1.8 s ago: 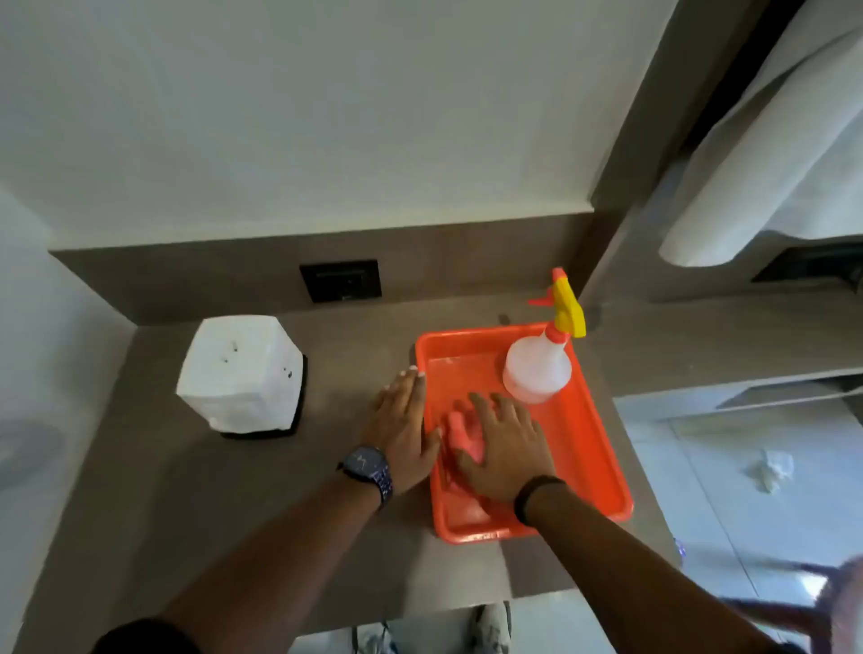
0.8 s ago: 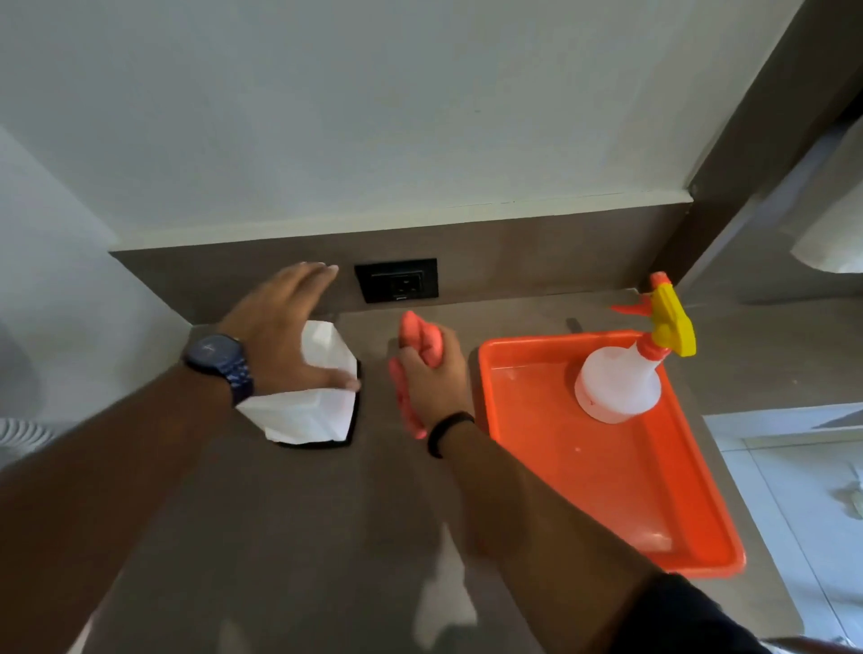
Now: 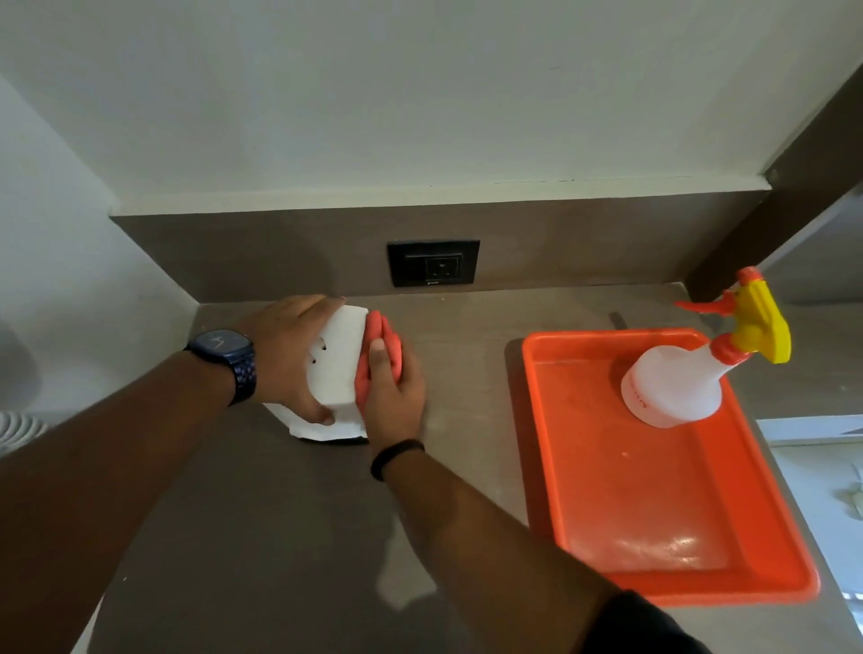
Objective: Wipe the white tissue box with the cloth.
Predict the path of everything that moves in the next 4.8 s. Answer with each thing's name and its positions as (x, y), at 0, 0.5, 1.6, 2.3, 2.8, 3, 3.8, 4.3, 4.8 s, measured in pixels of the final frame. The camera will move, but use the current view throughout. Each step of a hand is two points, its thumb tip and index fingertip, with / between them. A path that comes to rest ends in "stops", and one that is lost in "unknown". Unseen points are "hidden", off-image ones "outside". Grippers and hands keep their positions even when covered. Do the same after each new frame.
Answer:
pink-red cloth: (378, 351) (377, 392) (383, 362) (378, 381) (349, 297) (313, 321) (338, 328) (342, 327) (346, 329)
white tissue box: (328, 375) (327, 375) (327, 377) (325, 377) (318, 378) (310, 386) (315, 392) (322, 383) (327, 379)
left hand: (334, 423)/(343, 305) (338, 423)/(342, 300) (336, 422)/(342, 300) (340, 419)/(339, 296) (329, 417)/(299, 286) (317, 417)/(297, 302) (333, 419)/(325, 326) (339, 413)/(318, 311) (344, 409)/(307, 311)
right hand: (372, 343)/(376, 328) (382, 364)/(374, 351) (386, 331)/(380, 322) (374, 336)/(366, 335) (334, 285)/(326, 258) (297, 334)/(303, 305) (296, 327)/(296, 312) (316, 328)/(311, 310) (334, 341)/(326, 315)

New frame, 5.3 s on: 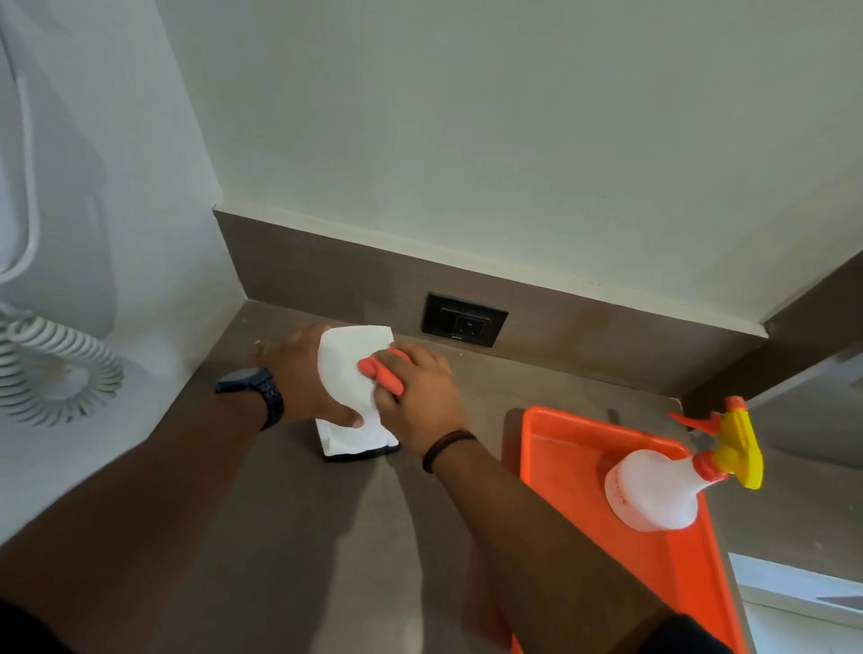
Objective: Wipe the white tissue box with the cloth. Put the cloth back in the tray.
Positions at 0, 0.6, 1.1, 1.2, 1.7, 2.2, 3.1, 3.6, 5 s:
pink-red cloth: (384, 372) (481, 409) (439, 415) (421, 409) (392, 429) (393, 428) (401, 403) (395, 415) (567, 549)
white tissue box: (355, 392) (370, 396) (368, 407) (363, 407) (362, 404) stops
left hand: (366, 423)/(341, 335) (386, 417)/(394, 336) (376, 451)/(400, 327) (357, 456)/(392, 338) (358, 451)/(387, 347) (358, 451)/(388, 343) (360, 448)/(387, 343) (359, 446)/(386, 346) (556, 604)/(554, 453)
right hand: (381, 384)/(369, 364) (491, 369)/(492, 365) (444, 386)/(441, 379) (422, 378)/(426, 365) (405, 391)/(403, 383) (418, 385)/(396, 388) (406, 371)/(384, 381) (405, 372)/(379, 402) (537, 534)/(557, 497)

